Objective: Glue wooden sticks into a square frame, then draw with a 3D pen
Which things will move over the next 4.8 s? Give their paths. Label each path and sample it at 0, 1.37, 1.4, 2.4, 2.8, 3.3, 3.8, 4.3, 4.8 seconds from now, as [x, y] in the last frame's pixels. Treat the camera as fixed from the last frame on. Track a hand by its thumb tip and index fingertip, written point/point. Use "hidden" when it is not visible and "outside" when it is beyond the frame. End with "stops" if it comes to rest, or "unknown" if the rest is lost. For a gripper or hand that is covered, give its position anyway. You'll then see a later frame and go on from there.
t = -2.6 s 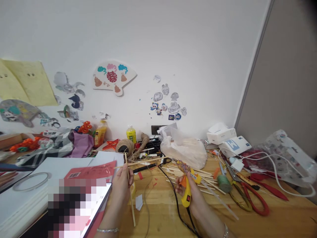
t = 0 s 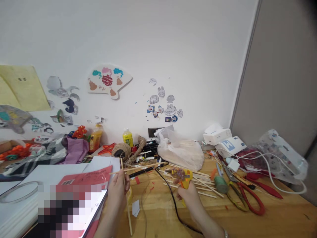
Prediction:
yellow hot glue gun: hidden [188, 176] [188, 176] [188, 175] [187, 175] [187, 179] [183, 181] stops
thin wooden stick: [126, 196] [126, 197] [126, 197] [127, 197] [129, 199] [142, 203] [150, 208] [149, 211] [149, 212]
thin wooden stick: [136, 169] [136, 169] [136, 169] [136, 168] [142, 170] [158, 180] [166, 193] stops
left hand: [124, 168]/[127, 179] [125, 168]/[127, 178] [125, 168]/[127, 178] [125, 168]/[128, 178] [130, 169]/[131, 178] [147, 175]/[149, 179] [157, 188]/[155, 186] stops

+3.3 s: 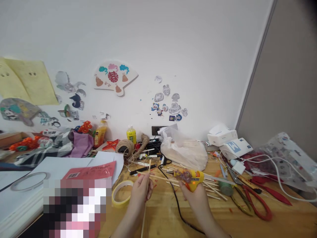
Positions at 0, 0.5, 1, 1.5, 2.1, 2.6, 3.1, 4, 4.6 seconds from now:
yellow hot glue gun: [191, 178] [185, 180] [185, 180] [186, 180] [186, 180] [186, 180] [188, 180] [185, 183] [185, 179]
thin wooden stick: [146, 199] [153, 204] [152, 207] [152, 208] [152, 208] [152, 209] [151, 210] [151, 211] [152, 207]
thin wooden stick: [161, 178] [169, 191] [170, 192] [170, 193] [171, 193] [170, 193] [170, 194] [171, 194] [174, 196]
left hand: [150, 172]/[152, 176] [161, 186]/[158, 183] [161, 187]/[158, 184] [161, 188]/[158, 184] [161, 188]/[158, 185] [160, 189]/[158, 185] [161, 187]/[158, 184] [160, 188]/[158, 185] [161, 184]/[158, 184]
right hand: [178, 180]/[181, 185] [178, 181]/[178, 187] [180, 184]/[180, 186] [183, 184]/[183, 188] [184, 183]/[183, 186] [180, 180]/[179, 183] [186, 183]/[184, 184] [191, 186]/[186, 190] [188, 181]/[189, 176]

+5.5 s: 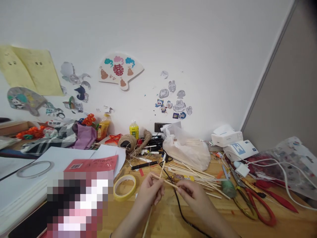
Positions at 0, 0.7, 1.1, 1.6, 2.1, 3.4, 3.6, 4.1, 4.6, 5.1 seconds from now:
thin wooden stick: [173, 186] [176, 179] [177, 179] [177, 179] [177, 179] [177, 178] [177, 179] [180, 177] [180, 178] [178, 181]
left hand: [164, 176]/[159, 180] [166, 177]/[161, 183] [166, 177]/[161, 184] [166, 176]/[161, 184] [162, 173]/[161, 185] [158, 172]/[162, 183] [159, 172]/[162, 183] [169, 182]/[163, 183] [169, 182]/[163, 182] [167, 178]/[163, 180]
right hand: [177, 189]/[174, 194] [185, 182]/[181, 183] [186, 182]/[182, 182] [187, 181]/[182, 181] [186, 181]/[181, 182] [187, 181]/[182, 183] [187, 181]/[182, 183] [188, 181]/[184, 183] [187, 181]/[184, 183] [184, 182]/[178, 177]

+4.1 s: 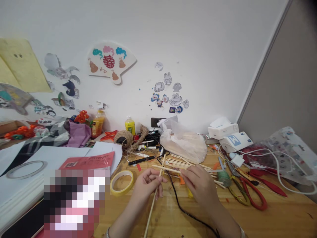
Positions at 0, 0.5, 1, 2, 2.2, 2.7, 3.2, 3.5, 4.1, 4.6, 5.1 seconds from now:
left hand: [165, 176]/[159, 177] [165, 176]/[159, 177] [163, 173]/[159, 174] [164, 174]/[158, 176] [164, 174]/[158, 176] [164, 174]/[158, 177] [164, 175]/[158, 177] [164, 175]/[159, 178] [165, 176]/[160, 178] [165, 176]/[161, 178] [163, 173]/[150, 157]
right hand: [184, 174]/[180, 176] [183, 174]/[180, 176] [180, 175]/[174, 170] [180, 176]/[171, 170] stops

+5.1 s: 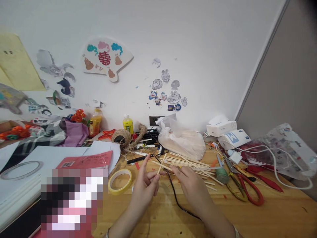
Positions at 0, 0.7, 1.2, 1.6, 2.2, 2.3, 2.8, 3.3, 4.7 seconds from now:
thin wooden stick: [149, 194] [148, 194] [146, 192] [142, 188] [141, 191] [140, 192] [142, 192] [142, 192] [142, 188]
thin wooden stick: [173, 171] [173, 172] [172, 172] [171, 173] [164, 184] stops
left hand: [161, 172]/[148, 155] [160, 174]/[150, 156] [159, 169]/[143, 153] [158, 177]/[159, 171] [156, 187]/[153, 183] [156, 188]/[153, 184] [155, 189]/[154, 184] [157, 186]/[155, 185] [155, 183]/[155, 182]
right hand: [181, 177]/[170, 168] [179, 176]/[169, 168] [176, 175]/[169, 165] [180, 174]/[171, 168] [181, 181]/[169, 173] [181, 182]/[169, 174] stops

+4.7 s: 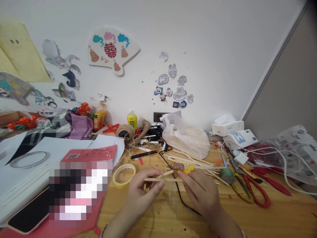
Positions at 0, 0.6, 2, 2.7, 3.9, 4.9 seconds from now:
yellow hot glue gun: [184, 169] [184, 169] [196, 157] [184, 165] [183, 165] [197, 158]
thin wooden stick: [149, 183] [144, 178] [139, 175] [139, 178] stops
thin wooden stick: [171, 180] [169, 180] [168, 174] [172, 169] stops
left hand: [162, 179]/[162, 178] [158, 173]/[161, 175] [154, 165]/[153, 171] [155, 166]/[154, 173] stops
right hand: [186, 180]/[177, 173] [173, 184]/[167, 182] [194, 161]/[202, 151] [182, 172]/[191, 155] [184, 173]/[188, 156] [196, 164]/[201, 152]

